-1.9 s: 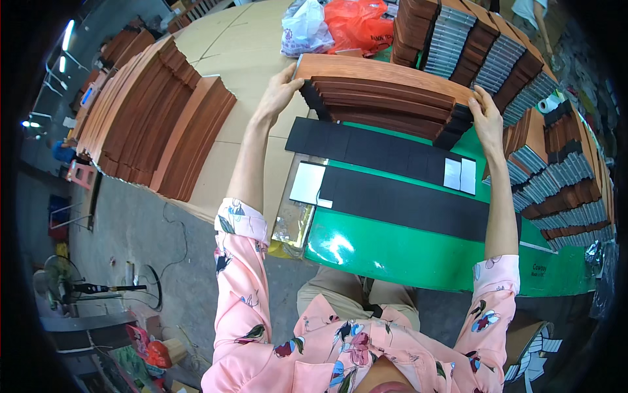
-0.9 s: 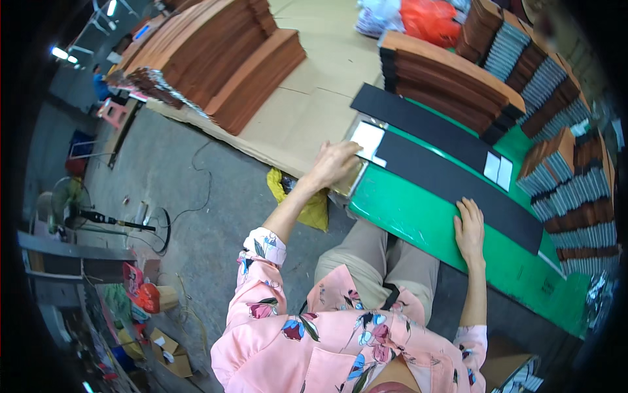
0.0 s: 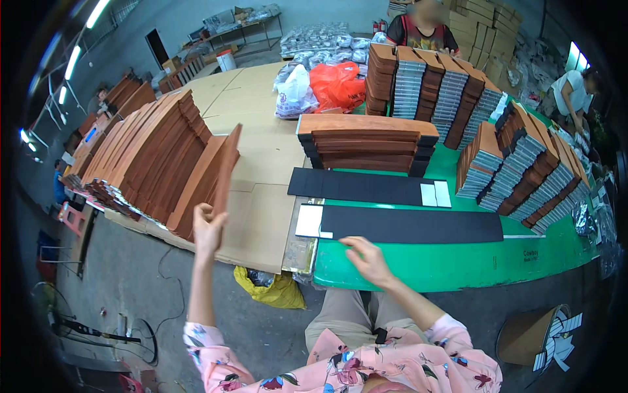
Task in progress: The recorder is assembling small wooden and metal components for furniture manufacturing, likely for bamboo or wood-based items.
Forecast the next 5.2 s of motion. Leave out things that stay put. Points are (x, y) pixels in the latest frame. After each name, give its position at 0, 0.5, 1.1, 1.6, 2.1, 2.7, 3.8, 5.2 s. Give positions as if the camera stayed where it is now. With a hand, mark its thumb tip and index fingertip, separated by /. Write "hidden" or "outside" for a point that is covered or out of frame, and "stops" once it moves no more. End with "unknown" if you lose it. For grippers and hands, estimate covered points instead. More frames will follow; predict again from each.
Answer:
curved wooden slat: (227, 175) (356, 217) (384, 270) (384, 265) (379, 255) (387, 256) stops
small black adhesive pad: (327, 228) (327, 228) (327, 228) (327, 228) (327, 228) (327, 228) (353, 233) (328, 253)
left hand: (226, 218)/(213, 208) (368, 295)/(361, 274) (324, 252)/(322, 247) (329, 277)/(329, 261) (333, 256)/(324, 243) (315, 245)/(317, 236) (314, 245)/(316, 236) (333, 260)/(329, 250)
right hand: (349, 253)/(344, 242) (385, 247)/(374, 239) (412, 267)/(406, 264) (414, 259)/(408, 262) (429, 261)/(426, 251) (350, 234)/(348, 226) (358, 231)/(356, 228) (338, 258)/(336, 249)

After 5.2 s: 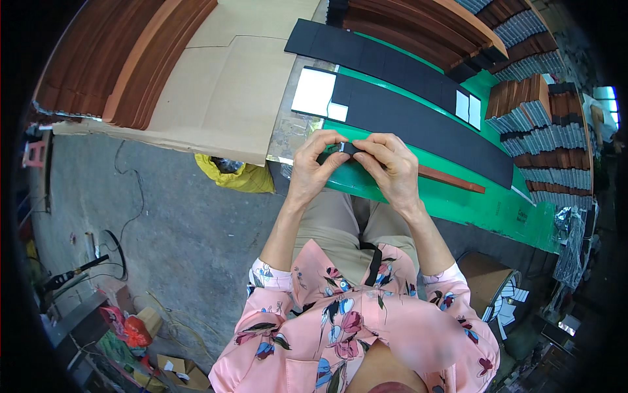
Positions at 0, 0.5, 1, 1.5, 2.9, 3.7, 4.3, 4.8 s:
curved wooden slat: (420, 170) (420, 171) (427, 171) (429, 174) (446, 177) stops
small black adhesive pad: (349, 148) (348, 148) (353, 146) (352, 152) hidden hidden hidden (366, 154)
small black adhesive pad: hidden hidden hidden hidden (459, 96) (454, 94) (490, 138) (478, 221)
left hand: (347, 157)/(343, 140) (348, 157)/(342, 140) (345, 152)/(341, 138) (331, 159)/(351, 145) (436, 127)/(447, 108) (432, 127)/(444, 109) (453, 108)/(457, 100) (473, 226)/(482, 216)
right hand: (358, 157)/(360, 144) (357, 158)/(359, 144) (372, 159)/(373, 143) (377, 164)/(374, 151) (462, 98)/(461, 97) (454, 97)/(455, 93) (497, 138)/(488, 133) (478, 223)/(476, 210)

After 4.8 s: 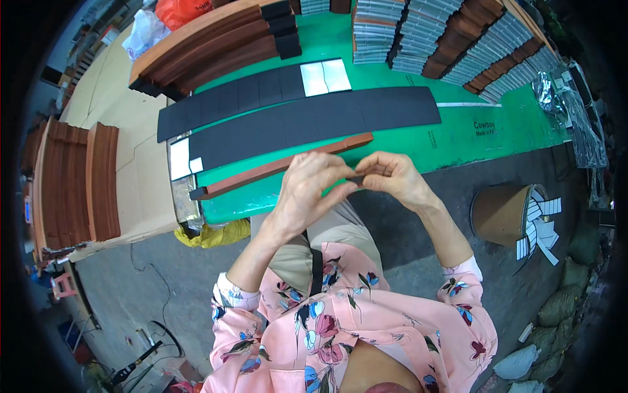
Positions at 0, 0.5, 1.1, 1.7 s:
small black adhesive pad: (357, 180) (359, 206) (365, 140) (357, 142)
left hand: (348, 190)/(350, 174) (351, 217)/(352, 203) (345, 156)/(338, 136) (349, 151)/(343, 142)
right hand: (364, 180)/(357, 168) (365, 216)/(361, 200) (374, 146)/(372, 134) (369, 146)/(366, 133)

